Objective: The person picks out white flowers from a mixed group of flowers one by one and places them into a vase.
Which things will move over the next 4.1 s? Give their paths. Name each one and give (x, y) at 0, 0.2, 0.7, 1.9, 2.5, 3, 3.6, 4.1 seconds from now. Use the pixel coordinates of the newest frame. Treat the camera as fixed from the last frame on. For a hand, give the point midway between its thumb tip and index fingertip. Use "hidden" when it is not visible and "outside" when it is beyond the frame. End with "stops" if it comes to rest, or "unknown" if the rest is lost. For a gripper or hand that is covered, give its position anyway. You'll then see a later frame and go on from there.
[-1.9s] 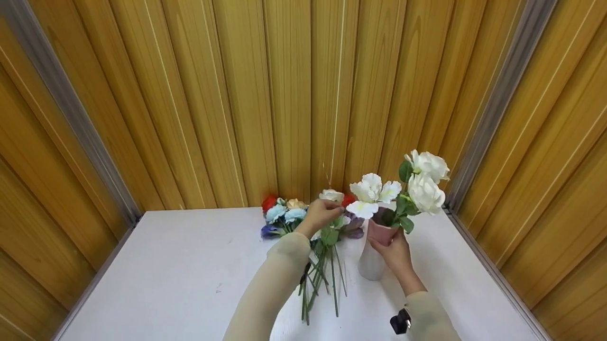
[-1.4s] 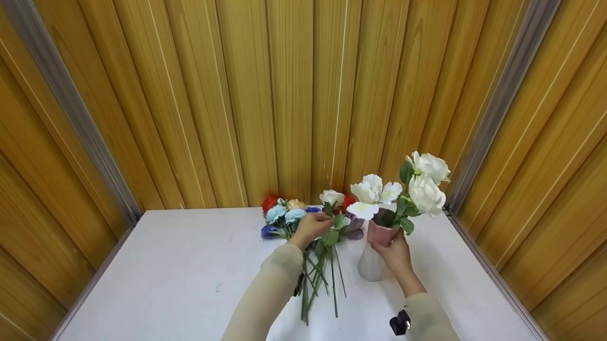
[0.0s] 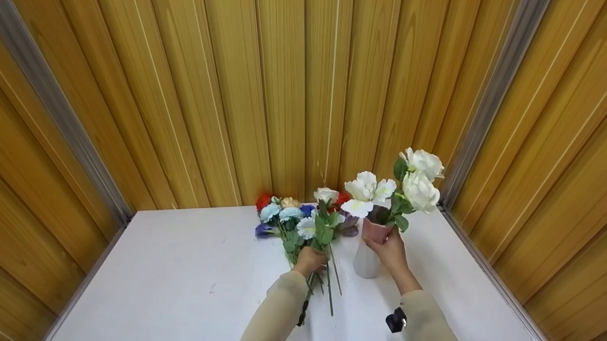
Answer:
white rose with leafy stem: (325, 196) (325, 196) (326, 195) (326, 187) (324, 177) (323, 160) (321, 133) (319, 94)
left hand: (334, 262) (334, 261) (335, 260) (334, 251) (331, 244) (326, 228) (326, 210) (339, 189)

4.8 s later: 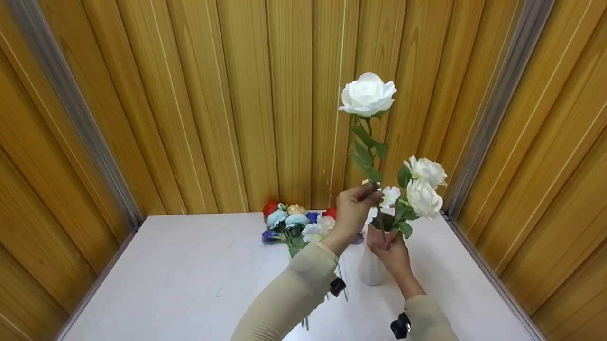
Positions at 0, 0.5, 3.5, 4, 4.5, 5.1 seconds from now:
white rose with leafy stem: (367, 98) (399, 106) (405, 192) (419, 190) stops
left hand: (387, 194) (398, 193) (395, 239) (395, 239) (392, 236) (370, 214)

